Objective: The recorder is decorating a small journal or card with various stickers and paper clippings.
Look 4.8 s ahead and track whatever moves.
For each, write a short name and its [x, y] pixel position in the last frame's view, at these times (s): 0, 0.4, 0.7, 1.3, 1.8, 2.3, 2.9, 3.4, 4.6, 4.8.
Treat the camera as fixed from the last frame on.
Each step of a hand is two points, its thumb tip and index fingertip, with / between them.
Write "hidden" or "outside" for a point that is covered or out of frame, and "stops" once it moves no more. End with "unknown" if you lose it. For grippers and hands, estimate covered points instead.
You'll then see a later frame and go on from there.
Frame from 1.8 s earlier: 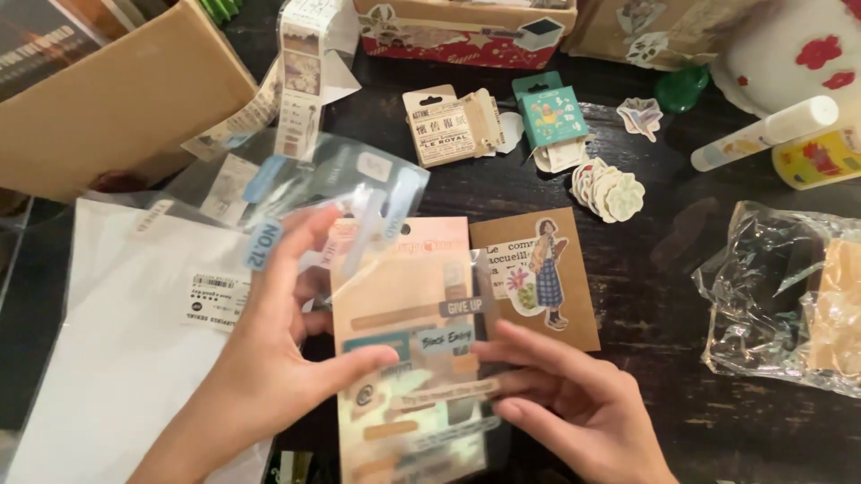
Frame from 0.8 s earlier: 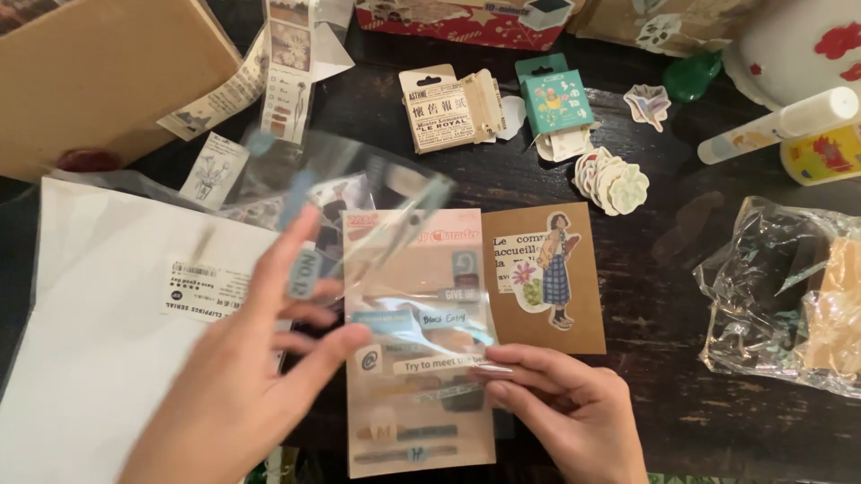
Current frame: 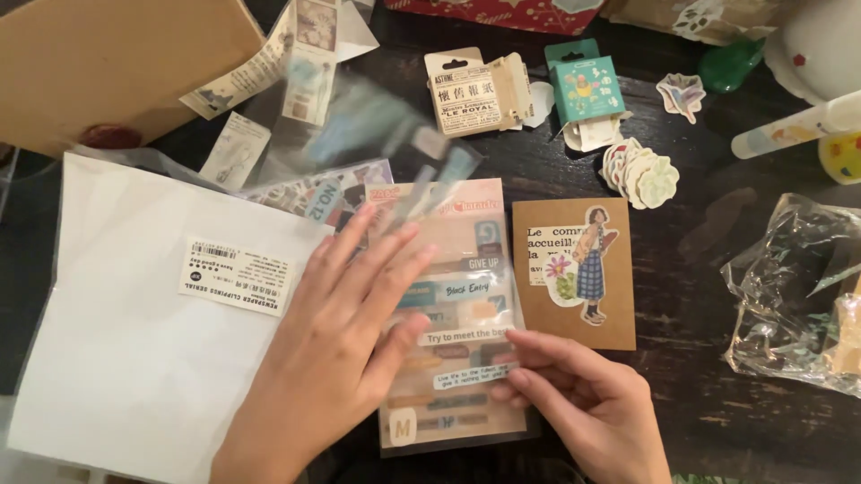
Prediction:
pink sticker pack with clear sheets: [445, 315] [449, 314] [445, 314] [446, 312] [447, 297] [446, 292] [464, 300] [464, 300] [464, 285] [464, 283]
small kraft journal with girl sticker: [573, 274] [573, 274] [573, 274] [573, 274] [573, 274] [578, 266] [627, 247] [641, 228] stops
left hand: [425, 323]/[426, 244] [450, 411]/[444, 292] [477, 405]/[453, 293] [485, 399]/[477, 331] [472, 358]/[464, 308] [495, 338]/[456, 294] [496, 327]/[484, 286] [499, 334]/[493, 291] [514, 324]/[514, 302] [518, 322]/[513, 304]
right hand: [523, 377]/[513, 332] [522, 377]/[518, 317] [519, 375]/[516, 317] [535, 370]/[528, 333] [525, 356]/[522, 310] [586, 324]/[623, 265] [555, 322]/[561, 276] [549, 319]/[558, 293] [543, 331]/[556, 318] [540, 330]/[553, 320]

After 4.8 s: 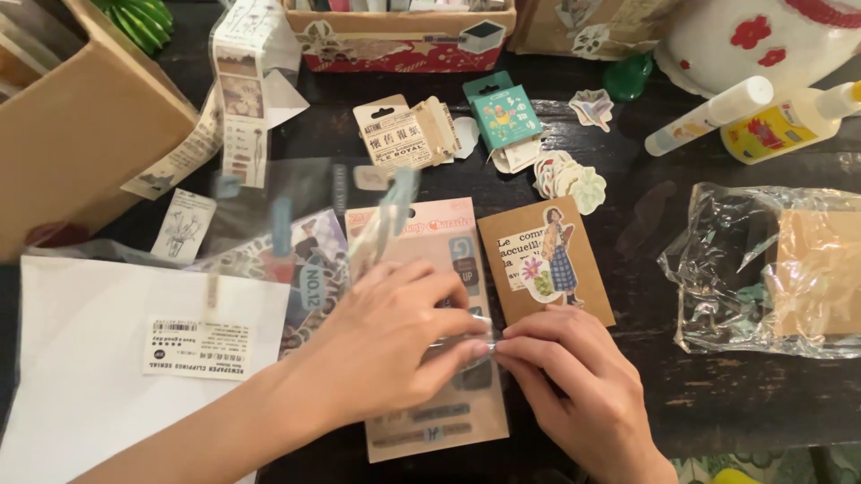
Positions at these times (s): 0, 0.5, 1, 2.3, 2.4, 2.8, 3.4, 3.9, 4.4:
left hand: [478, 353]/[474, 335] [474, 348]/[463, 342] [472, 349]/[461, 343] [474, 358]/[462, 346] [476, 364]/[461, 351] [433, 371]/[482, 346] [453, 400]/[476, 342] [412, 316]/[442, 256] [395, 345]/[404, 267]
right hand: [501, 356]/[510, 346] [504, 355]/[513, 329] [499, 365]/[507, 333] [500, 368]/[506, 352] [499, 373]/[505, 355] [496, 378]/[499, 360] [508, 387]/[497, 353] [490, 382]/[489, 357] [492, 375]/[490, 345]

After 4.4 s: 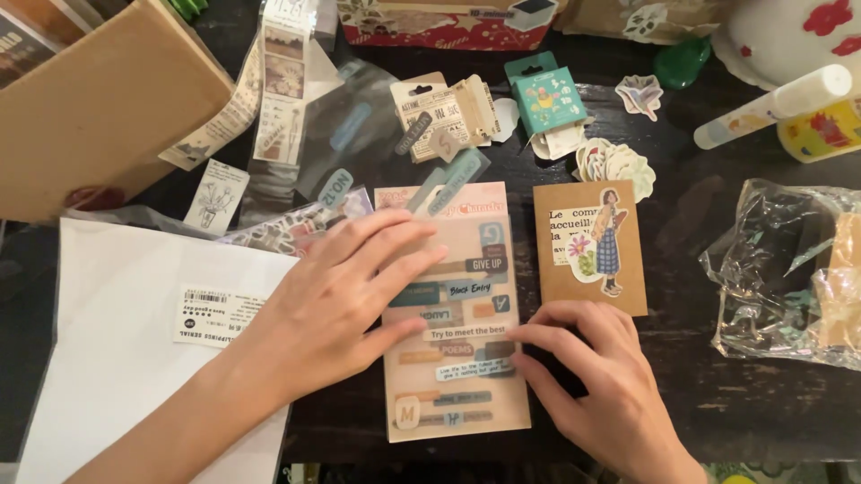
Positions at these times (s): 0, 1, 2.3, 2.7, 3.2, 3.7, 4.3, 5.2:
left hand: [422, 327]/[437, 249] [413, 441]/[446, 281] [423, 429]/[427, 282] [435, 281]/[433, 261] [449, 454]/[481, 346] [455, 411]/[461, 360] [454, 284]/[444, 230] [436, 424]/[470, 289]
right hand: [517, 364]/[518, 334] [517, 355]/[510, 326] [506, 363]/[506, 317] [515, 409]/[543, 370] [501, 429]/[488, 364] [508, 392]/[507, 348] [505, 423]/[497, 385] [508, 414]/[498, 336]

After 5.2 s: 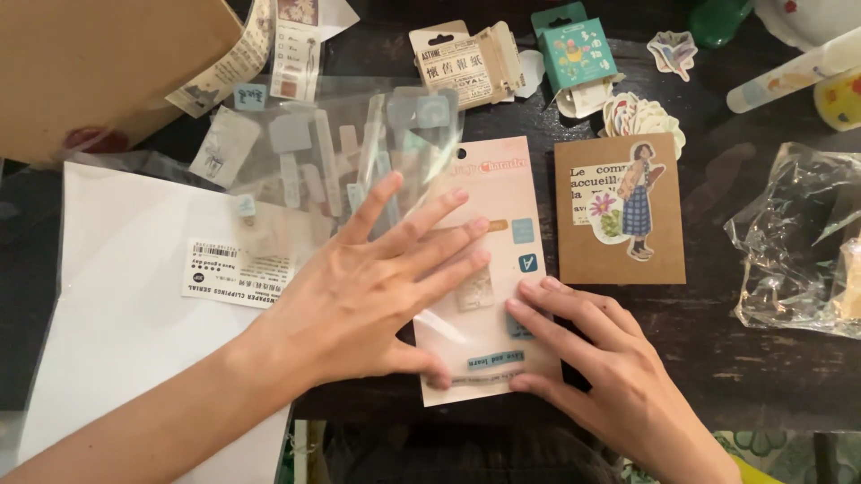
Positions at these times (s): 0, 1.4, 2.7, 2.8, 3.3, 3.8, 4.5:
left hand: [447, 388]/[485, 251] [501, 306]/[501, 303] [525, 330]/[508, 316] [526, 331]/[509, 315] [521, 329]/[512, 324] [520, 328]/[519, 323] [530, 334]/[515, 324]
right hand: [520, 380]/[513, 301] [552, 323]/[559, 300] [552, 340]/[554, 306] [551, 340]/[550, 309] [547, 340]/[553, 320] stops

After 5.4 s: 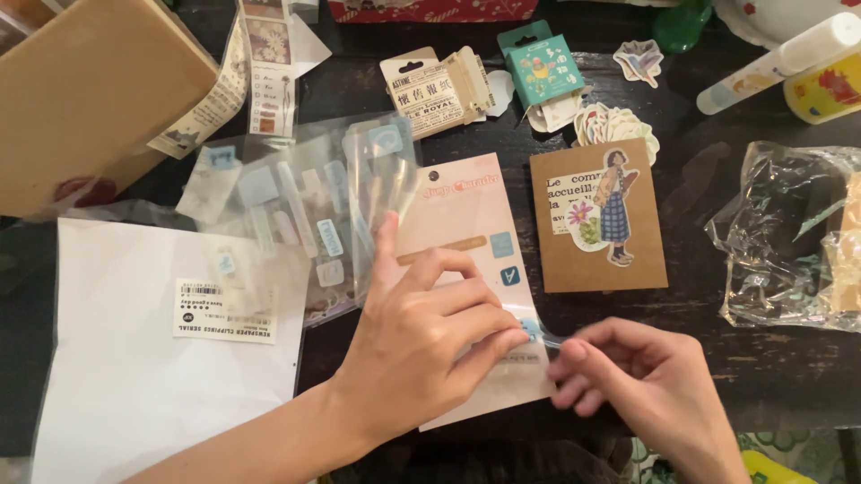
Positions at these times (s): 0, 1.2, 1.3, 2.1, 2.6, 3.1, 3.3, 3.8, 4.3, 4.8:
left hand: [517, 342]/[500, 334] [495, 379]/[490, 367] [493, 374]/[488, 363] [478, 378]/[464, 356] [480, 382]/[465, 341] [463, 370]/[450, 333] [447, 368]/[434, 337] [415, 365]/[399, 359] [388, 369]/[373, 355] [378, 362]/[364, 359]
right hand: [578, 347]/[568, 351] [529, 387]/[513, 372] [527, 386]/[511, 371] [513, 392]/[525, 329] [533, 370]/[517, 324] [521, 360]/[510, 326] [522, 360]/[509, 313] [518, 363]/[509, 303] [530, 357]/[540, 341] [530, 357]/[535, 335]

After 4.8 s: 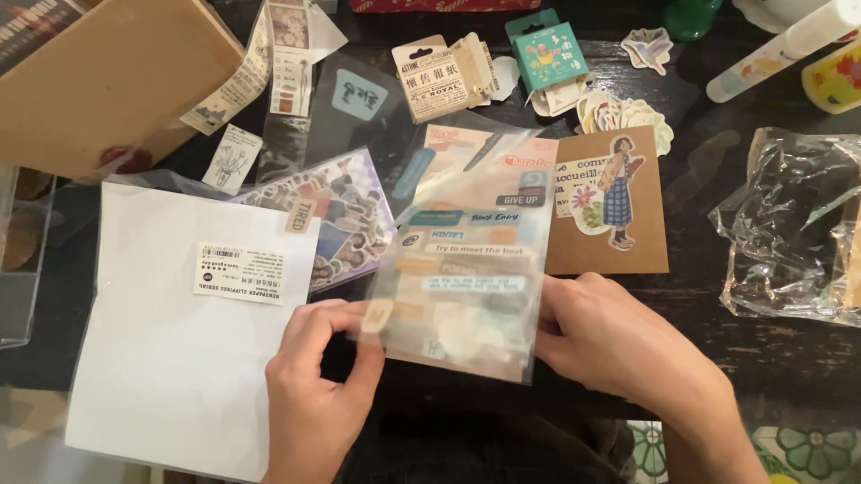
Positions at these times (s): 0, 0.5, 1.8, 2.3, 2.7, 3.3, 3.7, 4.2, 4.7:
pink sticker pack with clear sheets: [468, 254] [464, 254] [456, 250] [461, 246] [437, 257] [459, 252] [468, 239] stops
small teal text strip sticker: hidden hidden hidden hidden [687, 234] [627, 202] [666, 176] [675, 177] [677, 222]
left hand: [375, 329]/[361, 324] [369, 324]/[358, 323] [437, 368]/[401, 318] [405, 351]/[400, 324] unknown
right hand: [522, 333]/[529, 313] [530, 342]/[533, 328] [449, 337]/[444, 305] [496, 340]/[487, 303] [717, 290]/[689, 275] [678, 224]/[632, 222] [760, 226]/[647, 207] [729, 228]/[642, 208] [704, 245]/[705, 205]

